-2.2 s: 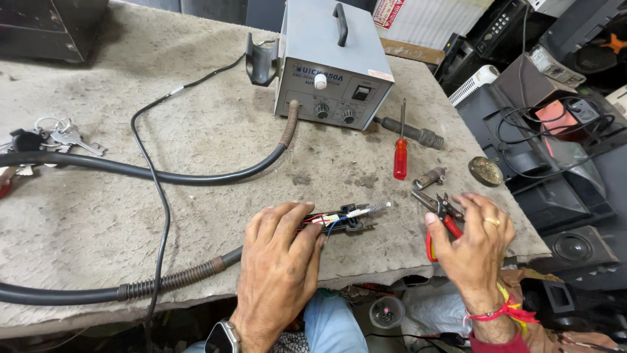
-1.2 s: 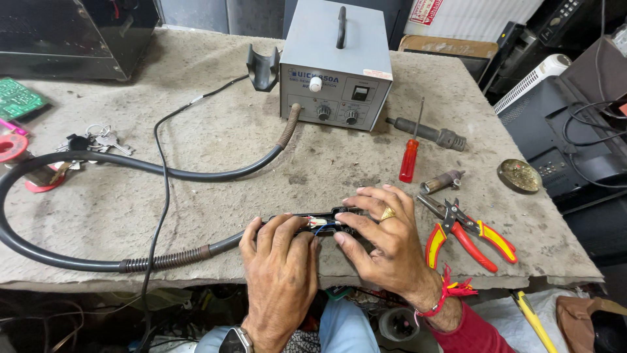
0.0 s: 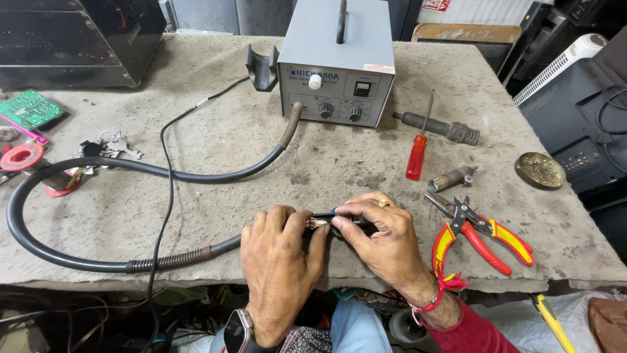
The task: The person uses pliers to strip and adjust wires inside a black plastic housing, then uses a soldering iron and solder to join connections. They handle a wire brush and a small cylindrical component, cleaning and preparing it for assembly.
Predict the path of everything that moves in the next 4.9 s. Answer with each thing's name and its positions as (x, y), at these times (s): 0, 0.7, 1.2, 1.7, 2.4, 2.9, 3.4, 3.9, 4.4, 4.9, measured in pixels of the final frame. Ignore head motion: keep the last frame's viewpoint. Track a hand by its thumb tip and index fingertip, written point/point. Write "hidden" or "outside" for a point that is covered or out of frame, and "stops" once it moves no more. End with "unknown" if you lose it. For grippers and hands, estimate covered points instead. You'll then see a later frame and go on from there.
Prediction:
red and yellow wire stripper: (468, 221) (468, 221) (468, 221) (468, 221) (468, 221) (468, 221) (468, 221) (468, 221) (468, 221) (516, 247)
left hand: (322, 229)/(307, 214) (317, 238)/(303, 214) (316, 237)/(310, 218) (315, 241)/(316, 213) (312, 237)/(312, 221) (312, 236)/(311, 220) (310, 234)/(301, 227) (303, 236)/(297, 227) (310, 232)/(301, 227) (312, 236)/(303, 228)
right hand: (336, 222)/(339, 210) (331, 228)/(331, 220) (331, 231)/(330, 222) (331, 230)/(332, 223) (335, 227)/(333, 219) (332, 229)/(331, 219) (329, 231)/(326, 221) (334, 233)/(335, 211) (431, 262)/(496, 202) (463, 265)/(547, 224)

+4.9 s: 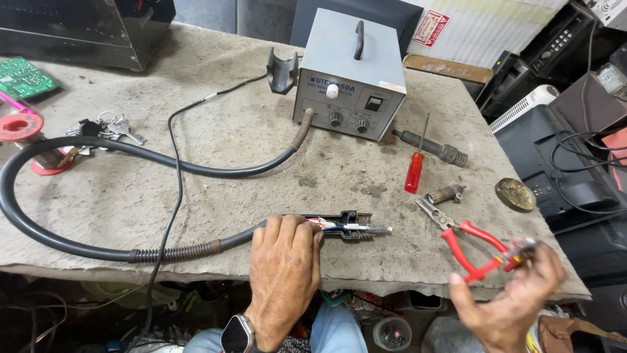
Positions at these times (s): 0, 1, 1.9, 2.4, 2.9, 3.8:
black hot-air gun handle with exposed wires and hose: (326, 225) (317, 222) (316, 221) (353, 223) (355, 217) (329, 219)
red and yellow wire stripper: (507, 259) (363, 270) (358, 271) (354, 276) (335, 331) (475, 222)
left hand: (321, 238)/(313, 229) (321, 249)/(314, 233) (321, 248)/(316, 230) (332, 245)/(325, 236) (337, 227)/(329, 220) (312, 234)/(312, 220)
right hand: (455, 275)/(531, 241) (362, 284)/(345, 280) (356, 298)/(343, 283) (355, 299)/(348, 273) (345, 337)/(341, 316) (386, 236)/(389, 224)

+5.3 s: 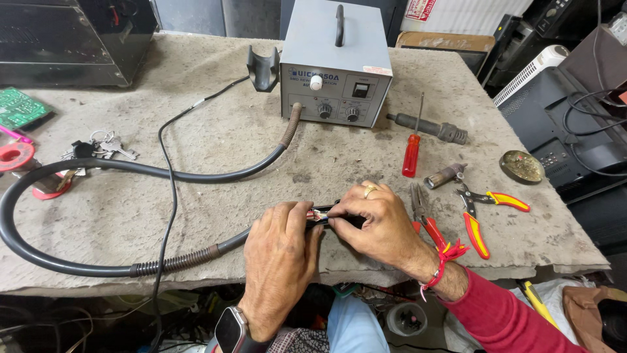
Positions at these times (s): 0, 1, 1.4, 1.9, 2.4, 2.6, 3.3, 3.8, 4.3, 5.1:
black hot-air gun handle with exposed wires and hose: (316, 215) (323, 214) (323, 213) (310, 229) (319, 252) (318, 254) (311, 258) stops
left hand: (319, 229)/(308, 204) (321, 227)/(312, 225) (310, 215)/(303, 220) (323, 243)/(316, 245) (314, 265)/(309, 264) (314, 268)/(308, 268) (308, 268)/(315, 271) (305, 272)/(313, 288) (311, 290)/(306, 265) (320, 277)/(308, 277)
right hand: (334, 221)/(334, 216) (334, 223)/(335, 219) (334, 228)/(339, 221) (325, 237)/(318, 222) (412, 280)/(403, 217) (417, 282)/(400, 216) (324, 270)/(313, 244) (326, 269)/(320, 249) stops

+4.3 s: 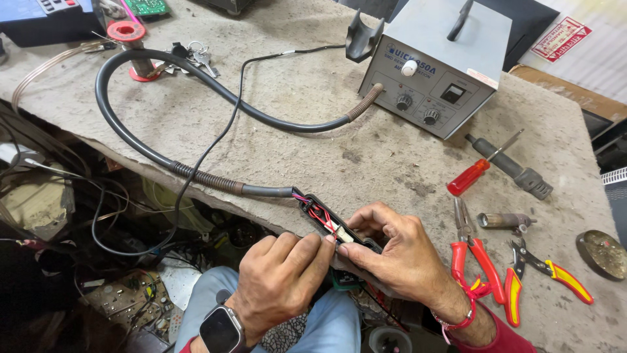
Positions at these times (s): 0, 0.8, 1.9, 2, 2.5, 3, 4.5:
left hand: (321, 258)/(328, 233) (334, 253)/(323, 247) (324, 250)/(320, 242) (321, 259)/(320, 236) (329, 239)/(323, 251) (324, 261)/(325, 238) (320, 268)/(321, 245)

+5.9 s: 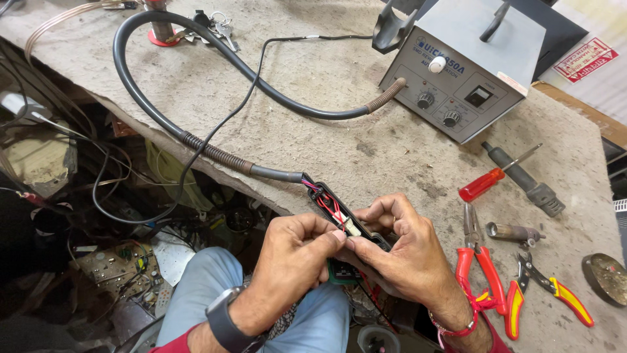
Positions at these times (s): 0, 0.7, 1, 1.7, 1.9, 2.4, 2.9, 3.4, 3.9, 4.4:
black hot-air gun handle with exposed wires and hose: (345, 221) (345, 219) (346, 221) (343, 220) (344, 220) (344, 220) (344, 220) (339, 219) (347, 209) (404, 202)
left hand: (339, 238)/(336, 237) (338, 236)/(335, 231) (336, 240)/(334, 240) (338, 234)/(332, 232) (340, 244)/(329, 235) (328, 246)/(333, 227) (335, 244)/(327, 235) (328, 243)/(329, 225) (344, 232)/(337, 215) (356, 202)/(358, 171)
right hand: (353, 240)/(368, 215) (353, 239)/(367, 215) (354, 240)/(368, 215) (352, 240)/(365, 215) (352, 240)/(366, 215) (353, 240)/(366, 215) (352, 242)/(367, 217) (349, 239)/(363, 214) (379, 234)/(380, 214) (441, 235)/(457, 207)

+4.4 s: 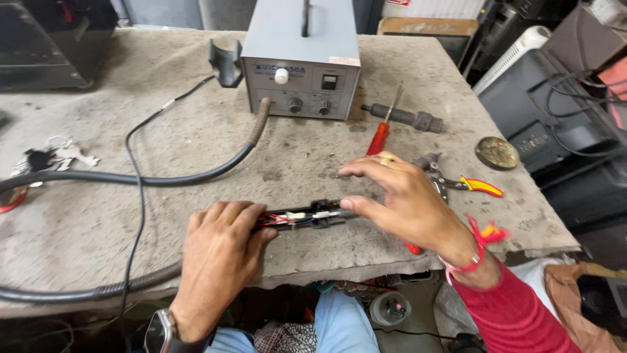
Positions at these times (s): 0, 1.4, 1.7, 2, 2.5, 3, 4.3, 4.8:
black hot-air gun handle with exposed wires and hose: (299, 217) (311, 212) stops
round tin of soldering flux: (497, 153) (497, 153) (497, 153) (479, 140) (425, 205) (388, 226) stops
red spool of solder wire: (8, 197) (8, 197) hidden hidden hidden (363, 275) (382, 238) (369, 235)
left hand: (273, 231)/(259, 205) outside (170, 262)/(164, 255) (161, 237)/(152, 231) (134, 227)/(113, 211) (332, 292)/(345, 250) (371, 278)/(358, 239) (359, 259)/(343, 229)
right hand: (352, 213)/(350, 183) outside (521, 188)/(560, 155) (479, 157)/(512, 111) (422, 227)/(441, 177) (389, 281)/(394, 227) (390, 262)/(414, 265) (380, 259)/(413, 204)

